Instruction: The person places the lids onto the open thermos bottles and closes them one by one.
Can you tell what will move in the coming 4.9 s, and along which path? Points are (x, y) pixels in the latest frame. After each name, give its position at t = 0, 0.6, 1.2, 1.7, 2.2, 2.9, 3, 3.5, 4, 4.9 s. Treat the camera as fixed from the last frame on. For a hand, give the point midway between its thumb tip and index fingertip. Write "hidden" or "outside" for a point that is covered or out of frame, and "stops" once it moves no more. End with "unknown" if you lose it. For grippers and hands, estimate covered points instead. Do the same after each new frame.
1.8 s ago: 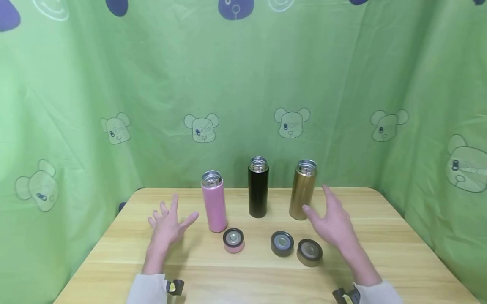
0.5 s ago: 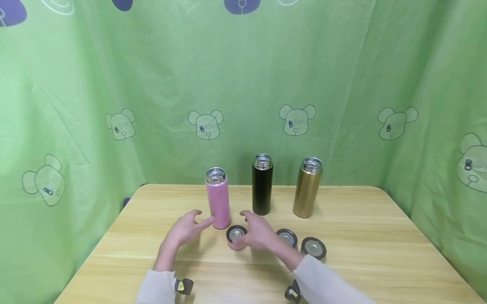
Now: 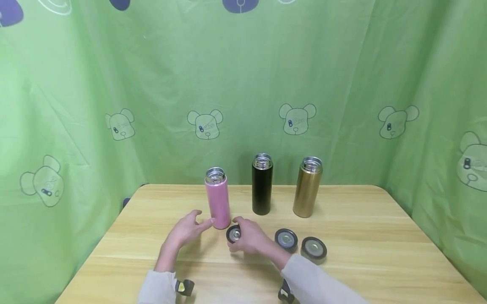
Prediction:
pink thermos bottle: (218, 200) (218, 200) (218, 200) (218, 200) (218, 200) (218, 201) (218, 201) (219, 201) (218, 200) (225, 208)
pink thermos lid: (235, 236) (235, 235) (243, 230) (262, 218) (274, 215) (280, 214) stops
left hand: (219, 215) (221, 218) (221, 215) (217, 208) (220, 199) (229, 188) (230, 189) (232, 192) (232, 192) (241, 199)
right hand: (244, 233) (243, 236) (249, 229) (266, 213) (277, 210) (284, 208) stops

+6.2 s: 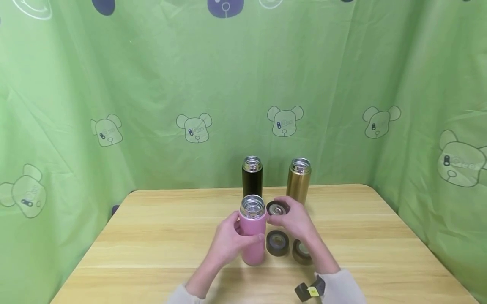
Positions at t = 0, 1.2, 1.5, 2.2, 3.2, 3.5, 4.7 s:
pink thermos lid: (278, 211) (281, 209) (281, 208) (279, 206) (286, 204) (288, 201) (289, 198)
right hand: (283, 207) (285, 205) (285, 204) (289, 201) (297, 197) (299, 193) (299, 191)

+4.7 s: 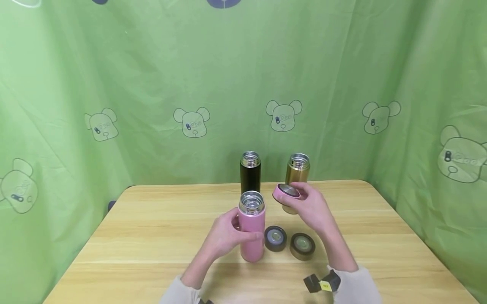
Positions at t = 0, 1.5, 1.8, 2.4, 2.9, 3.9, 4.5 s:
pink thermos lid: (287, 194) (278, 182) (272, 181) (259, 189) (254, 194) stops
right hand: (297, 187) (285, 178) (280, 177) (268, 184) (261, 190) stops

